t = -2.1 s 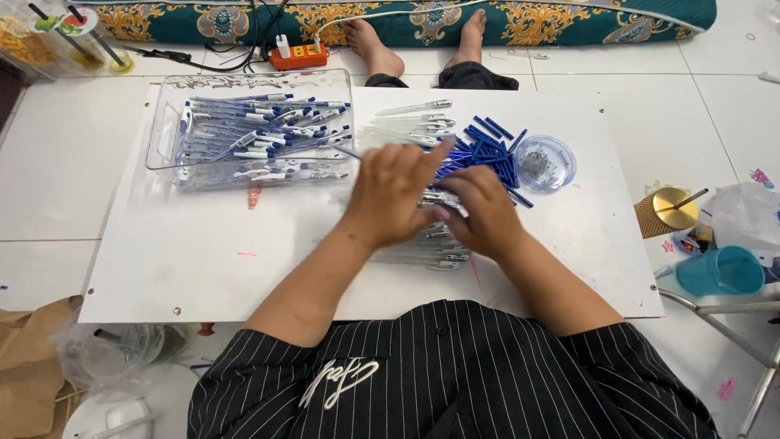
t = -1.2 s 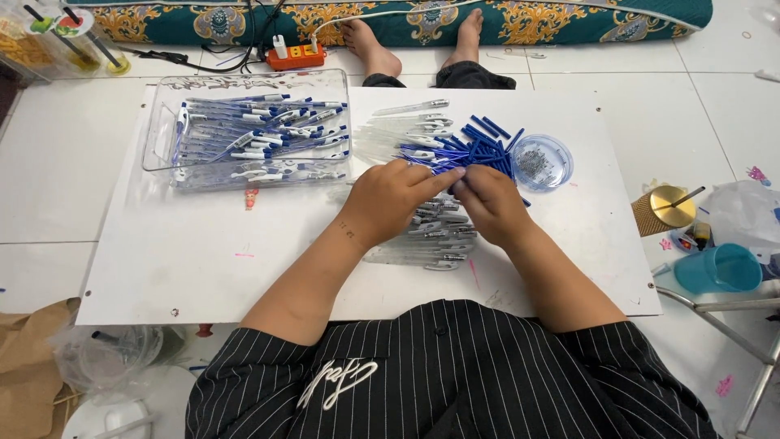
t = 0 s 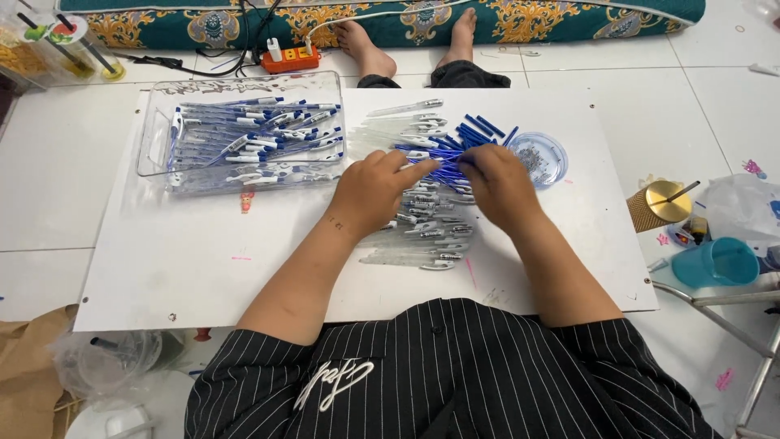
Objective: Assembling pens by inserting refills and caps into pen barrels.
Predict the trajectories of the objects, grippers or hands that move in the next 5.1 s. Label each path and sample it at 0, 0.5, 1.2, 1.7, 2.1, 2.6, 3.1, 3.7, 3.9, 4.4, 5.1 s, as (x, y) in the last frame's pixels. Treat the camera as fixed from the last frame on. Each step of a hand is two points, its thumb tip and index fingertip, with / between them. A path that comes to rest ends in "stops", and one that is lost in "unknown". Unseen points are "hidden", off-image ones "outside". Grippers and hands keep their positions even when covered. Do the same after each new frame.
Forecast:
clear pen with white clip: (385, 174) (379, 160) (388, 174) (391, 174) (385, 173) hidden hidden hidden hidden hidden hidden
clear pen with white clip: hidden hidden hidden hidden hidden hidden hidden hidden (295, 141) (387, 181) (403, 183)
left hand: (398, 176)/(431, 162) (391, 164)/(425, 146) (413, 170)/(429, 175) (412, 171)/(430, 173) (420, 178)/(427, 170) (419, 182)/(416, 170) (328, 124)/(303, 162) (328, 119)/(307, 166) (345, 120)/(314, 147) (438, 187)/(410, 179) (439, 185)/(452, 167)
right hand: (468, 166)/(461, 157) (471, 163)/(470, 147) (443, 183)/(437, 174) (443, 181)/(438, 173) (489, 152)/(487, 147) (541, 168)/(548, 159) (532, 153)/(546, 153) (524, 150)/(540, 149) (512, 141)/(530, 120) (446, 188)/(439, 181) (459, 178)/(455, 186)

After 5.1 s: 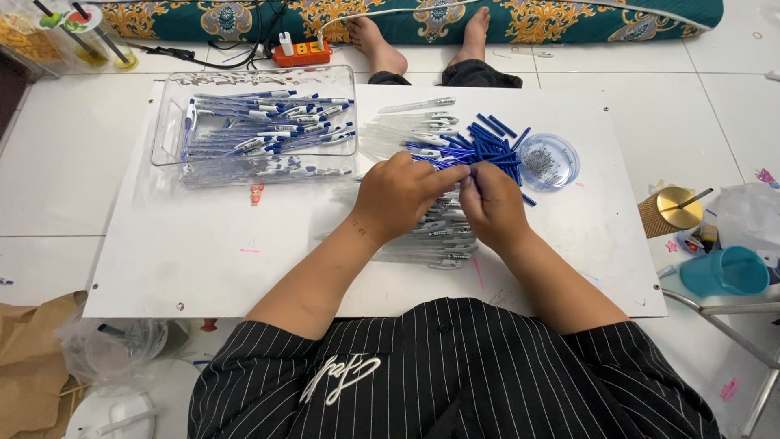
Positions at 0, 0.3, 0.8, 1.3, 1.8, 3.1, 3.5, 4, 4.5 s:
clear pen with white clip: (412, 180) (405, 172) (386, 160) (392, 170) (375, 154) (398, 174) (404, 191) hidden hidden
blue plastic pen tube: (475, 172) (490, 158) (501, 154) hidden hidden hidden hidden hidden hidden
left hand: (448, 184)/(462, 166) (428, 170)/(459, 158) (412, 163)/(438, 154) (421, 165)/(441, 162) (395, 151)/(415, 147) (435, 174)/(442, 172) (436, 193)/(440, 185) (368, 122)/(344, 114) (347, 120)/(313, 166)
right hand: (467, 178)/(464, 185) (507, 160)/(494, 174) (518, 162)/(521, 154) (468, 174)/(462, 164) (502, 167)/(491, 155) (454, 183)/(450, 177) (522, 148)/(526, 139) (543, 157)/(554, 152) (530, 154)/(542, 157)

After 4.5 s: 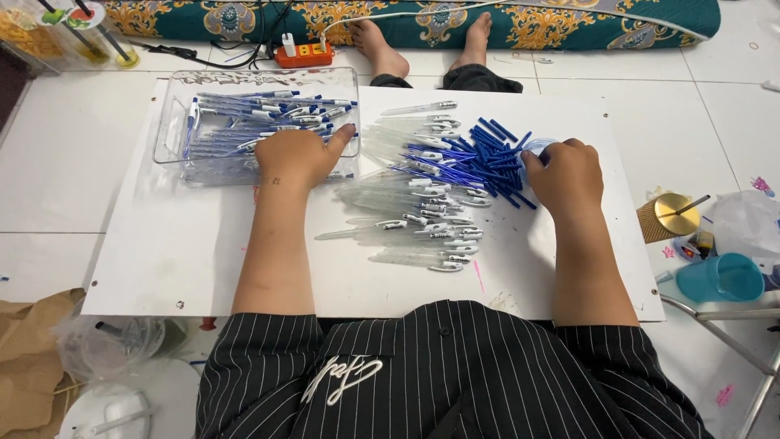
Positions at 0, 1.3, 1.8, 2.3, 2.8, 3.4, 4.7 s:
clear pen with white clip: hidden (303, 145) (303, 136) (380, 181) (403, 186) (413, 183) (392, 162)
left hand: (350, 121)/(315, 167) (352, 124)/(322, 171) (349, 118)/(325, 153) (438, 190)/(446, 148) (448, 194)/(475, 152) (432, 188)/(466, 167) (410, 167)/(438, 160)
right hand: (530, 159)/(543, 162) (523, 157)/(536, 153) (520, 152)/(535, 140) (439, 214)/(442, 196) (455, 190)/(452, 190) (466, 181)/(462, 189) (517, 165)/(523, 154)

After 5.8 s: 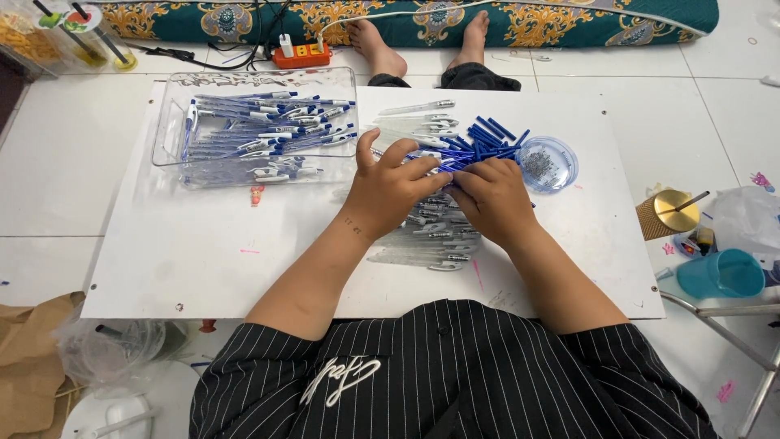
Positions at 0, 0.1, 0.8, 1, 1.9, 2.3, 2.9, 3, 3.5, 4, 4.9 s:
clear pen with white clip: (402, 166) (402, 166) (403, 151) (403, 151) (397, 149) (374, 142) (404, 156) (405, 157) (406, 158) (401, 157) (397, 184)
left hand: (429, 178)/(442, 180) (429, 178)/(443, 180) (432, 174)/(447, 176) (434, 174)/(447, 176) (418, 161)/(443, 156) (395, 147)/(417, 145) (428, 170)/(448, 173) (429, 173)/(448, 176) (432, 175)/(451, 172) (422, 173)/(443, 169) (432, 186)/(431, 177)
right hand: (451, 189)/(452, 180) (451, 188)/(452, 179) (449, 186)/(449, 180) (449, 186)/(448, 181) (478, 162)/(472, 157) (507, 157)/(500, 150) (452, 188)/(452, 169) (451, 187)/(451, 169) (455, 183)/(452, 177) (466, 174)/(468, 167) (555, 179)/(564, 168)

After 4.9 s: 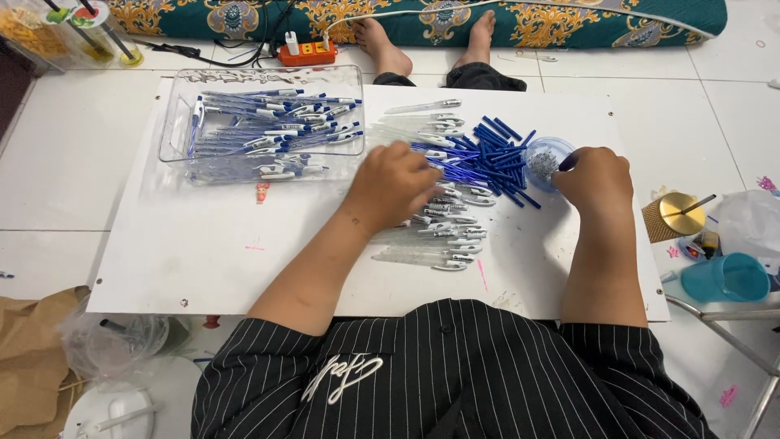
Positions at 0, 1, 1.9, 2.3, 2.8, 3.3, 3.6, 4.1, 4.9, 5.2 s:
clear pen with white clip: hidden (299, 139) (407, 181) (414, 180) (417, 180) (403, 164) (392, 149) (408, 160) (407, 150) (407, 151)
left hand: (437, 185)/(436, 176) (337, 114)/(311, 160) (467, 228)/(476, 150) (435, 179)/(465, 154) (438, 183)/(463, 172) (420, 169)/(450, 156) (405, 162)/(437, 142) (431, 174)/(450, 177) (431, 178)/(447, 181) (433, 178)/(446, 182)
right hand: (560, 180)/(570, 169) (542, 161)/(561, 163) (443, 203)/(451, 193) (471, 180)/(467, 177) (475, 176)/(469, 188) (543, 143)/(528, 156) (511, 165)/(511, 155) (451, 192)/(450, 185) (454, 187)/(448, 182) (453, 187)/(446, 180)

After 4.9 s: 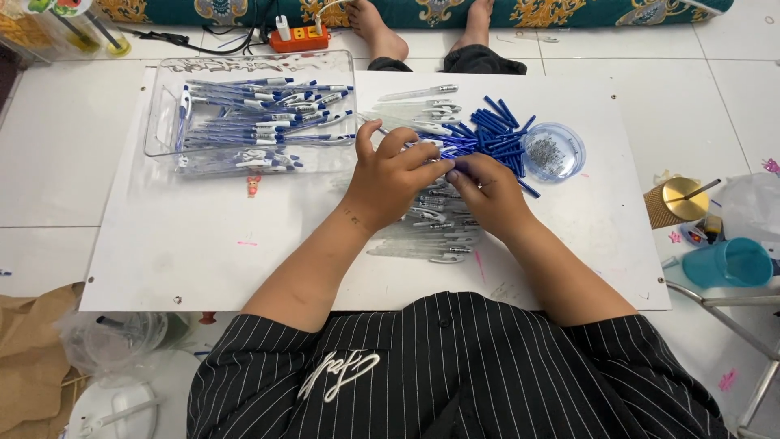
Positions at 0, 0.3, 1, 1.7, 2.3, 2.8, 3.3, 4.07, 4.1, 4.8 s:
clear pen with white clip: (403, 138) (404, 138) (385, 142) (394, 136) (403, 132) (398, 156) hidden hidden hidden hidden
left hand: (429, 166)/(445, 169) (431, 166)/(444, 170) (411, 145)/(429, 149) (410, 146)/(436, 141) (437, 163)/(444, 169) (423, 168)/(439, 160) (374, 126)/(381, 124) (330, 103)/(302, 145) stops
right hand: (453, 174)/(446, 170) (452, 175)/(444, 167) (483, 151)/(477, 146) (488, 160)/(487, 142) (447, 180)/(446, 168) (510, 137)/(503, 134) (550, 163)/(556, 149) (539, 152)/(552, 148) stops

